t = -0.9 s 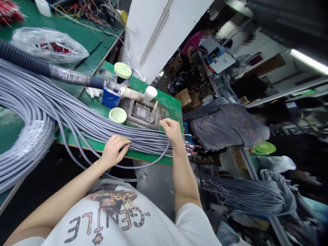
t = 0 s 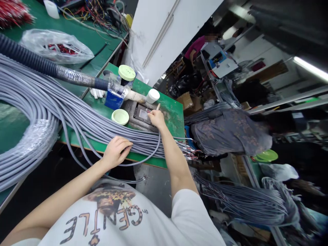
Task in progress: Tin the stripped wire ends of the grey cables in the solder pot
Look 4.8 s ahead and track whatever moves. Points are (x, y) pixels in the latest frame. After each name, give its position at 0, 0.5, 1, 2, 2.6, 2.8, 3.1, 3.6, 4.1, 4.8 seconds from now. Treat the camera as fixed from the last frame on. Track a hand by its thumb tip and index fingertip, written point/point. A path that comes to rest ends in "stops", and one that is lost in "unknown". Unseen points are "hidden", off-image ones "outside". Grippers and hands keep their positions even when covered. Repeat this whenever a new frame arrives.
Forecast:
grey cable with stripped wire ends: (152, 154) (152, 153) (153, 153) (154, 152) (153, 153) (153, 153) (153, 153) (157, 158) (163, 170) (161, 193)
right hand: (149, 114)/(149, 118) (147, 115)/(147, 117) (149, 113)/(149, 117) (148, 115)/(149, 117) (147, 116)/(147, 117) (147, 117)/(147, 117) (147, 116)/(147, 118) (157, 123)/(159, 127) (167, 140)/(167, 143) (181, 175)/(177, 187)

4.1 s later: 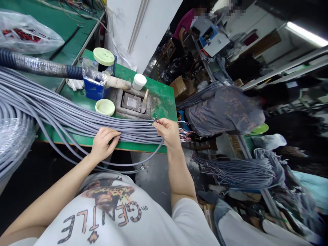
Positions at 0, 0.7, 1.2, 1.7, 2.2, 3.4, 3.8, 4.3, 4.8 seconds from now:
grey cable with stripped wire ends: (153, 154) (157, 177) hidden hidden hidden hidden hidden hidden hidden
grey cable with stripped wire ends: hidden hidden (138, 173) (143, 153) (128, 159) (132, 164) (131, 156) (138, 143) (138, 143)
left hand: (118, 137)/(121, 135) (122, 142)/(125, 139) (134, 142)/(134, 141) (125, 147)/(127, 141) (124, 147)/(122, 147) (120, 143)/(118, 143) (116, 133)/(114, 137) (113, 133)/(112, 129) (111, 133)/(113, 130)
right hand: (153, 123)/(155, 127) (174, 157)/(172, 169) (157, 154)/(148, 145) (144, 161)/(138, 161) (127, 164)/(124, 167) (121, 142)/(118, 146) (118, 131)/(117, 135) (108, 105)/(115, 110) (107, 107)/(112, 110)

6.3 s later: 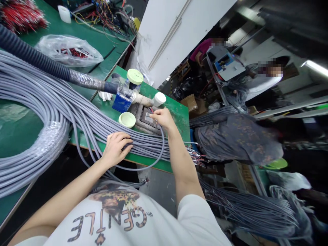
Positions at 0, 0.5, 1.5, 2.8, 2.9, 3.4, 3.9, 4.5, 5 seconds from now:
grey cable with stripped wire ends: (159, 156) (153, 159) (160, 155) (156, 176) (155, 177) (151, 180) (147, 181) (140, 183) (138, 176)
left hand: (132, 145)/(133, 142) (132, 145)/(132, 142) (132, 145)/(132, 142) (143, 144)/(142, 144) (140, 144)/(139, 144) (146, 154)/(148, 151) (144, 164)/(144, 163) (135, 159)/(138, 159) (130, 149)/(132, 149)
right hand: (150, 116)/(153, 121) (131, 119)/(134, 122) (154, 119)/(156, 121) (144, 148)/(145, 153) (145, 151)/(142, 148) (147, 157)/(146, 144) (145, 151)/(144, 155) (139, 148)/(137, 149) (141, 152)/(135, 149)

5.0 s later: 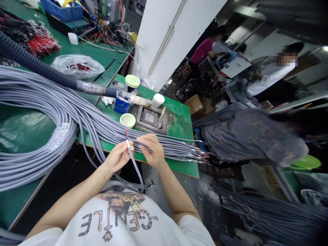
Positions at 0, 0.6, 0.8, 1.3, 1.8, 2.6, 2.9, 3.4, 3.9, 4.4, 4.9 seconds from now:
grey cable with stripped wire ends: (137, 169) (176, 151) (170, 141) (165, 137) (182, 133) (179, 132) (177, 132) (179, 161) (156, 175) (154, 179) (154, 175)
left hand: (129, 144)/(132, 144) (111, 135)/(114, 133) (109, 133)/(111, 130) (109, 132)/(111, 131) (108, 132)/(110, 131) (108, 132)/(111, 131) (108, 132)/(111, 131) (129, 142)/(132, 142) (148, 153)/(148, 155) (145, 147)/(143, 147) (146, 147)/(143, 148)
right hand: (139, 146)/(133, 143) (152, 108)/(148, 110) (142, 104)/(140, 108) (135, 105)/(135, 109) (162, 102)/(158, 106) (166, 107)/(164, 110) (164, 107)/(162, 110) (168, 137)/(163, 131) (151, 159)/(147, 160) (146, 161)/(144, 165) (144, 160)/(142, 155)

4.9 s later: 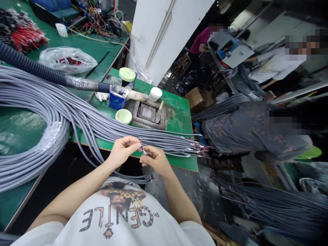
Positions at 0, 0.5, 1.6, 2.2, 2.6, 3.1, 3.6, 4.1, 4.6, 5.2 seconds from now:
grey cable with stripped wire ends: (151, 172) (147, 165) (158, 151) (159, 150) (159, 149) (159, 153) (157, 155) (150, 155) stops
left hand: (142, 144)/(139, 145) (137, 139)/(134, 141) (125, 136)/(127, 135) stops
right hand: (140, 157)/(139, 152) (138, 140)/(135, 139) (149, 115)/(153, 120) (150, 116)/(151, 119) (150, 114)/(153, 118) (154, 122)/(157, 128) (150, 122)/(151, 126) (141, 120)/(145, 126) (136, 118)/(139, 123) (126, 115)/(131, 119)

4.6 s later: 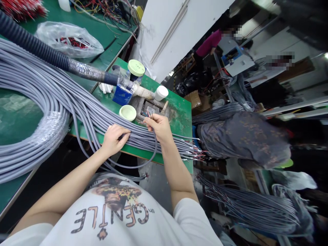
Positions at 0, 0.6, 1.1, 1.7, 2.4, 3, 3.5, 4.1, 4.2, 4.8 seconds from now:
grey cable with stripped wire ends: (153, 157) (150, 154) (156, 150) (158, 149) (158, 149) (161, 150) (146, 165) (144, 172) (144, 172) (157, 179)
left hand: (129, 134)/(130, 134) (129, 134)/(130, 134) (128, 134)/(130, 133) (128, 134)/(130, 133) (129, 134)/(130, 133) (128, 133)/(130, 133) (145, 144)/(147, 144) (147, 153)/(145, 155) (147, 154)/(146, 155) (150, 163)/(151, 160)
right hand: (144, 117)/(145, 122) (130, 111)/(135, 116) (147, 108)/(151, 114) (154, 111)/(158, 115) (153, 111)/(158, 116) (157, 111)/(159, 117) (137, 135)/(133, 136) (141, 142)/(138, 144) (141, 142)/(138, 145) (167, 159)/(163, 161)

